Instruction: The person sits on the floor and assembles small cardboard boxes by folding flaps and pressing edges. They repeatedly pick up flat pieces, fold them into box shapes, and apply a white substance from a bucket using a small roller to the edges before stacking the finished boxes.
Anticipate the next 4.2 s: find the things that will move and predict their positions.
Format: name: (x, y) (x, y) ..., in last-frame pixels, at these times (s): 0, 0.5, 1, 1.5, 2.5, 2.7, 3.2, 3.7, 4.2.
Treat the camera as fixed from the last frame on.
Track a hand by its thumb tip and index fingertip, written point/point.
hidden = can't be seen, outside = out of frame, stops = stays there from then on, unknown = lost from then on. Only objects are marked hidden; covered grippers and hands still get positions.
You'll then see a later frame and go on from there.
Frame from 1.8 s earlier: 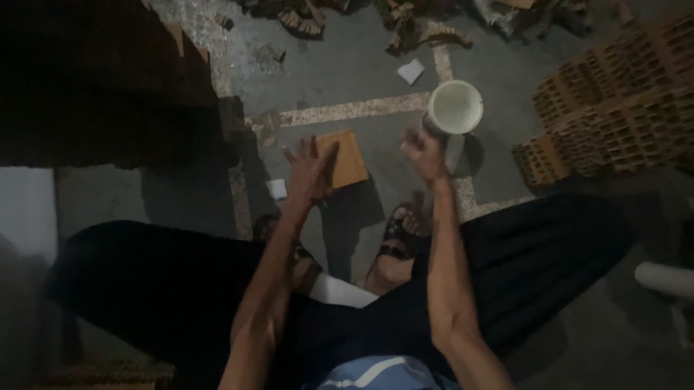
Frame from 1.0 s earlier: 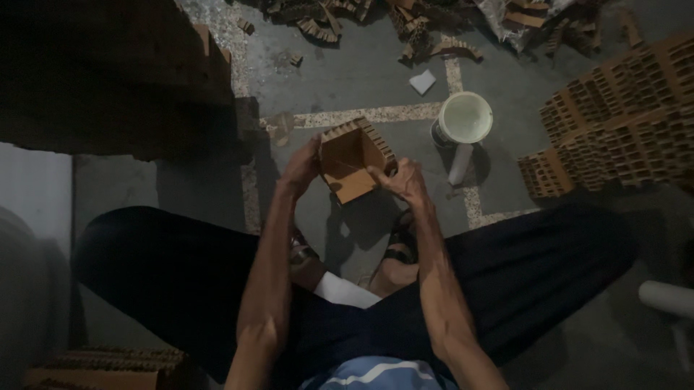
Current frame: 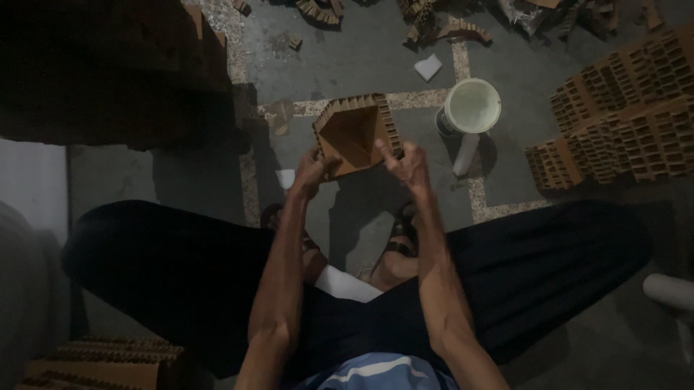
folded honeycomb cardboard corner box: (356, 134) (356, 133) (360, 132) (391, 95) hidden hidden hidden hidden hidden
left hand: (339, 157)/(333, 145) (338, 152)/(336, 152) (339, 155)/(338, 156) (305, 144)/(316, 149) (314, 153)/(319, 155) (312, 148)/(319, 151) (186, 57)/(168, 43) outside outside
right hand: (384, 148)/(389, 141) (385, 140)/(401, 153) (388, 148)/(405, 156) (421, 121)/(420, 131) (594, 107)/(565, 120) (492, 106)/(480, 120) (396, 160)/(391, 164) (377, 169)/(373, 172) (377, 171)/(374, 177)

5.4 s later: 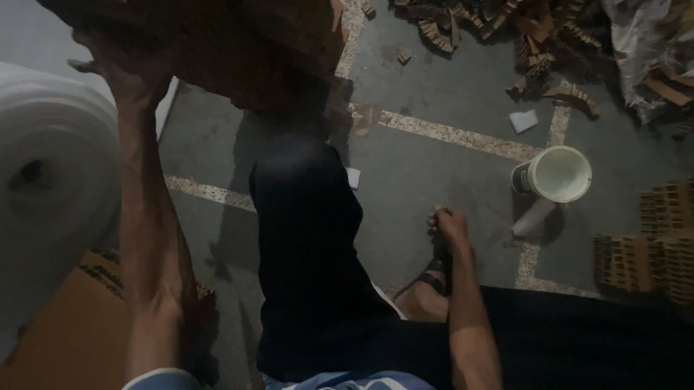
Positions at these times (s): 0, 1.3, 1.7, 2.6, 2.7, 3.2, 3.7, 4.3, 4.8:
white foam roller: (532, 219) (532, 219) (532, 219) (532, 219) (532, 219) (566, 244) (597, 183) (614, 178) (584, 173)
stack of flat L-shaped cardboard pieces: hidden (228, 31) (499, 91) (397, 111) (444, 114) stops
flat three-panel L-shaped cardboard piece: hidden hidden (482, 68) (353, 109) (363, 100) (370, 110) (361, 130) (410, 116) (460, 122)
left hand: (181, 54)/(95, 9) (94, 24)/(134, 5) (369, 81)/(351, 23) (323, 173)/(303, 141) (326, 155)/(317, 117) (350, 102)/(372, 83) (355, 106)/(363, 96) (389, 96)/(405, 83) (456, 101)/(451, 80)
right hand: (437, 205)/(433, 215) (430, 211)/(427, 218) (428, 217)/(427, 223) (514, 205)/(497, 200) (539, 219)/(520, 205) (583, 245)/(572, 235) (585, 181)/(600, 181) (622, 170)/(639, 178) (589, 169)/(603, 179)

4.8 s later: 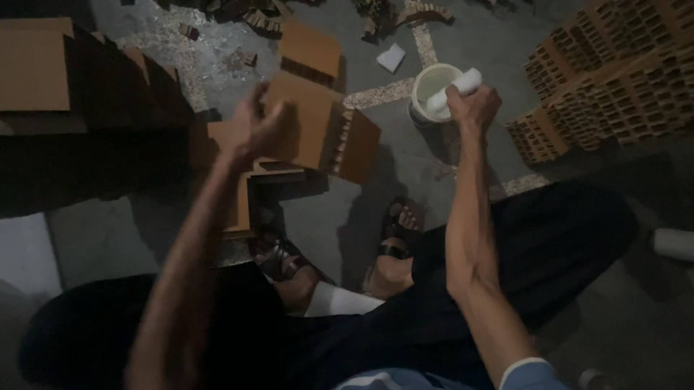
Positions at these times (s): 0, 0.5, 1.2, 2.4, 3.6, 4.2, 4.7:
white foam roller: (454, 91) (441, 96) (370, 144) (377, 136) (385, 92) (394, 143) (396, 147)
flat three-panel L-shaped cardboard piece: (306, 119) (307, 140) (282, 142) (311, 155) (331, 186) (331, 191) (330, 192)
left hand: (286, 105)/(276, 85) (286, 138)/(264, 115) (261, 138)/(256, 120) (298, 152)/(296, 132) (303, 151)/(296, 126) (309, 154)/(299, 127) (309, 153)/(301, 124)
right hand: (452, 90)/(469, 91) (436, 92)/(436, 93) (355, 153)/(370, 141) (362, 134)/(381, 123) (371, 102)/(395, 90) (376, 142)/(393, 127) (379, 142)/(394, 124)

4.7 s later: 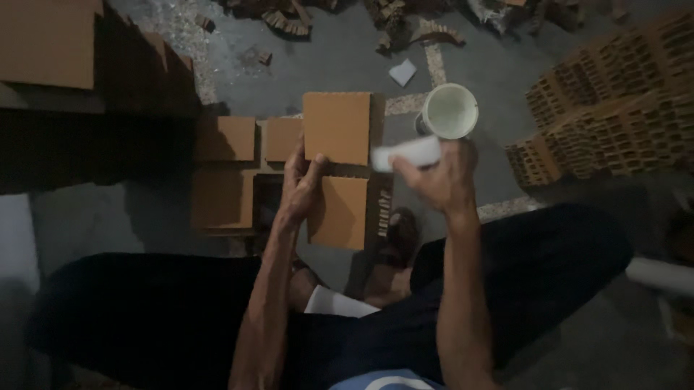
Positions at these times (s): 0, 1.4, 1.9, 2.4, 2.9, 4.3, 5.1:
white foam roller: (407, 155) (397, 228) (376, 212) (386, 180) (392, 171) (480, 92) (400, 130)
flat three-panel L-shaped cardboard piece: (339, 194) (324, 174) (321, 168) (327, 173) (330, 177) (339, 131) (340, 122)
left hand: (324, 154)/(317, 124) (284, 139)/(284, 119) (278, 139)/(279, 121) (285, 140)/(283, 119) (287, 139)/(290, 120) (285, 140)/(297, 128) (324, 149)/(332, 133)
right hand: (397, 149)/(412, 133) (391, 230)/(395, 217) (367, 232)/(371, 199) (373, 185)/(382, 166) (384, 180)/(392, 160) (473, 96)/(482, 100) (394, 136)/(410, 124)

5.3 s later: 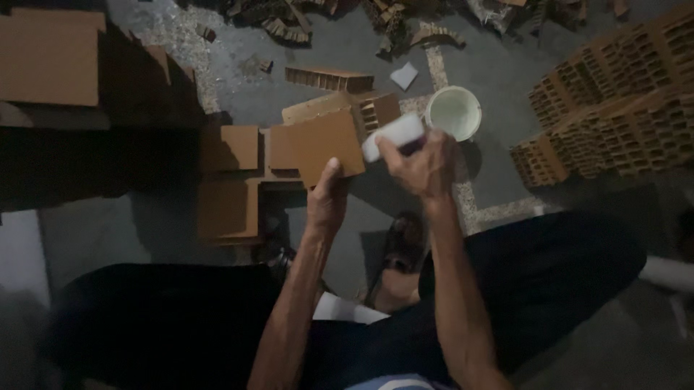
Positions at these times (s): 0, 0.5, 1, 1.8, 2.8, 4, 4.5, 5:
white foam roller: (394, 136) (409, 139) (406, 110) (475, 101) (471, 116) (420, 171) (437, 165) (425, 188)
flat three-panel L-shaped cardboard piece: (338, 135) (348, 147) (347, 147) (350, 167) (359, 181) (355, 195) (353, 190) (361, 208)
left hand: (333, 163)/(340, 150) (344, 170)/(346, 164) (339, 173)/(343, 153) (330, 171)/(323, 158) (335, 173)/(332, 164) (335, 184)/(330, 175) (329, 178)/(335, 172) (334, 180)/(338, 174)
right hand: (381, 138)/(401, 133) (395, 145)/(402, 136) (395, 118)/(405, 113) (465, 103)/(479, 100) (465, 119)/(476, 120) (411, 178)/(417, 160) (424, 176)/(430, 160) (416, 197)/(423, 182)

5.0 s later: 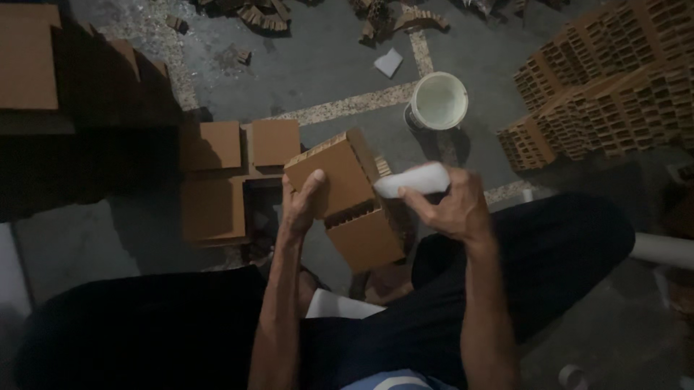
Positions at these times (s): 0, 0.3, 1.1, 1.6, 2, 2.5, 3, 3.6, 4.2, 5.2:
white foam roller: (412, 181) (406, 123) (506, 135) (502, 134) (451, 95) (465, 93) (384, 166) (365, 166) (365, 172) (450, 95)
flat three-panel L-shaped cardboard piece: (347, 200) (346, 197) (352, 163) (392, 150) (379, 172) (372, 159) (371, 153) (366, 153) (367, 156) (380, 172)
left hand: (318, 174)/(321, 165) (325, 182)/(325, 168) (320, 159)/(324, 150) (338, 169)/(337, 166) (340, 190)/(330, 190) (337, 188)/(327, 190) (337, 184)/(323, 184) (334, 187)/(324, 186) (335, 188)/(325, 188) (344, 197)/(331, 196)
right hand: (403, 191)/(410, 174) (396, 137)/(405, 120) (499, 133)/(504, 132) (496, 128)/(505, 126) (448, 98)/(458, 93) (460, 96)/(474, 96) (379, 169)/(390, 168) (360, 165)/(367, 164) (359, 171)/(365, 166) (437, 101)/(456, 98)

